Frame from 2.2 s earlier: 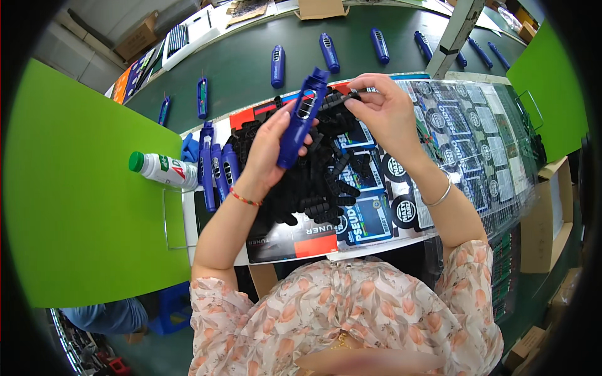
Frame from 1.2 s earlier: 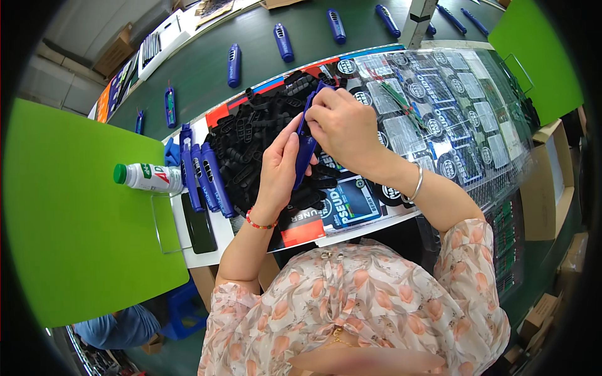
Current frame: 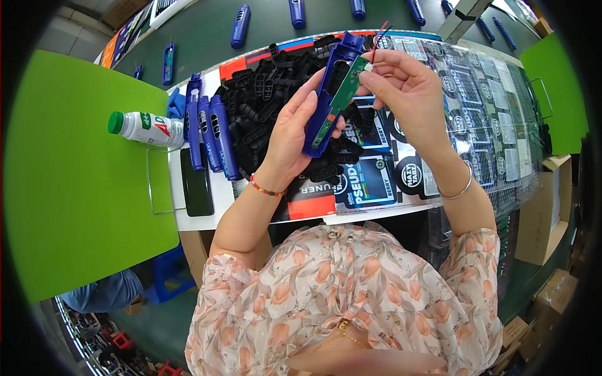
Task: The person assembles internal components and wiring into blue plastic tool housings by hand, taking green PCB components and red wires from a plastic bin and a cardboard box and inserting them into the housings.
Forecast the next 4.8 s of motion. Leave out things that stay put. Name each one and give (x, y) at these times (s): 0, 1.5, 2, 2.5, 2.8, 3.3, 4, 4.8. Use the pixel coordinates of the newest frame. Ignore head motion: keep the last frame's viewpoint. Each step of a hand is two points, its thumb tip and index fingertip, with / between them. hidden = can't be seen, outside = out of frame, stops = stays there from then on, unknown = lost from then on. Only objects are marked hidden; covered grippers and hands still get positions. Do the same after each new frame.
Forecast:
blue plastic tool housing: (331, 94) (195, 37) (184, 47) stops
blue plastic tool housing: (241, 25) (241, 25) (223, 13) (300, 41) (333, 84) (344, 98) (354, 91) (332, 83)
green circuit board with red wires: (340, 101) (197, 31) (184, 42) stops
green circuit board with red wires: hidden hidden hidden hidden hidden hidden (434, 67) (342, 88)
black button strip: hidden hidden (348, 127) (362, 91) (355, 71) (344, 84) (345, 83) (334, 71)
left hand: (313, 90)/(326, 69) (189, 52)/(188, 48) (220, 38)/(209, 27) (276, 60)/(284, 43) (312, 89)/(318, 67) (327, 97)/(331, 76) (325, 95)/(335, 74) (311, 85)/(323, 66)
right hand: (365, 74)/(362, 56) (379, 87)/(378, 83) (371, 125)/(373, 119) (376, 89)/(370, 78) (368, 72)/(361, 60) (351, 83)/(351, 73) (426, 67)/(423, 60) (361, 71)/(359, 51)

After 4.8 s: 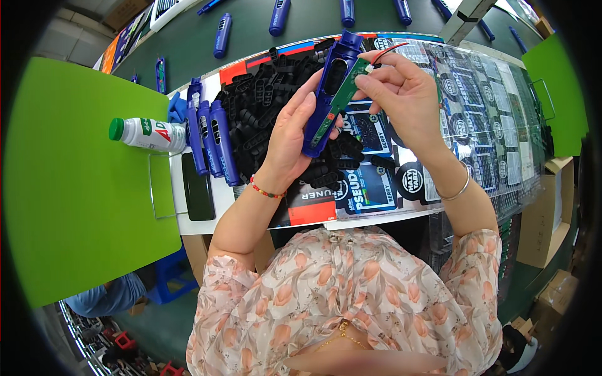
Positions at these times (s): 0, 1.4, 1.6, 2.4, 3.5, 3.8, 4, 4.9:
blue plastic tool housing: (330, 94) (160, 60) (188, 47) (159, 61) stops
blue plastic tool housing: (222, 35) (222, 35) (222, 35) (242, 14) (209, 93) (201, 120) stops
blue plastic tool housing: (279, 16) (279, 16) (279, 16) (256, 14) (233, 90) (227, 117) stops
blue plastic tool housing: (347, 9) (347, 9) (347, 9) (347, 9) (347, 9) outside outside (366, 124)
green circuit board with red wires: (340, 102) (160, 57) (189, 48) (163, 62) stops
left hand: (311, 92)/(323, 71) (174, 58)/(172, 54) (180, 64)/(173, 62) (254, 32)/(246, 17) (283, 27)/(272, 15) (282, 22)/(274, 11) (290, 13)/outside (349, 121)/(346, 96)
right hand: (361, 78)/(359, 56) (395, 95)/(392, 73) (404, 104)/(401, 89) (405, 107)/(401, 98) (419, 91)/(414, 84) (393, 82)/(388, 75) (377, 65)/(377, 63) (364, 100)/(363, 95)

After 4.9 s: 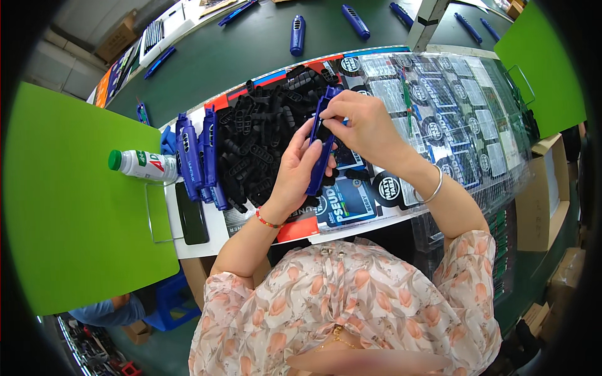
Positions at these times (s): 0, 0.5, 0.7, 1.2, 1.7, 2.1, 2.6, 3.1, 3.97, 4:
blue plastic tool housing: (321, 141) (329, 147) (330, 149) (313, 142) (309, 145) (311, 149) (318, 150) (336, 153) (192, 79) (175, 83)
green circuit board with red wires: (407, 97) (407, 97) (405, 92) (398, 81) (327, 146) (326, 148) (327, 148) (325, 136) (188, 77) (172, 79)
left hand: (318, 141)/(316, 118) (325, 148)/(319, 124) (324, 146)/(317, 122) (303, 136)/(311, 115) (304, 137)/(311, 112) (306, 137)/(314, 113) (309, 138)/(318, 113) (324, 149)/(319, 118) (198, 72)/(199, 72) (193, 76)/(193, 76)
right hand: (329, 119)/(328, 115) (334, 128)/(331, 95) (386, 81)/(388, 71) (398, 72)/(396, 55) (344, 122)/(338, 103) (342, 122)/(336, 107) (342, 125)/(336, 110) (336, 132)/(336, 107) (497, 208)/(512, 209) (492, 206)/(502, 207)

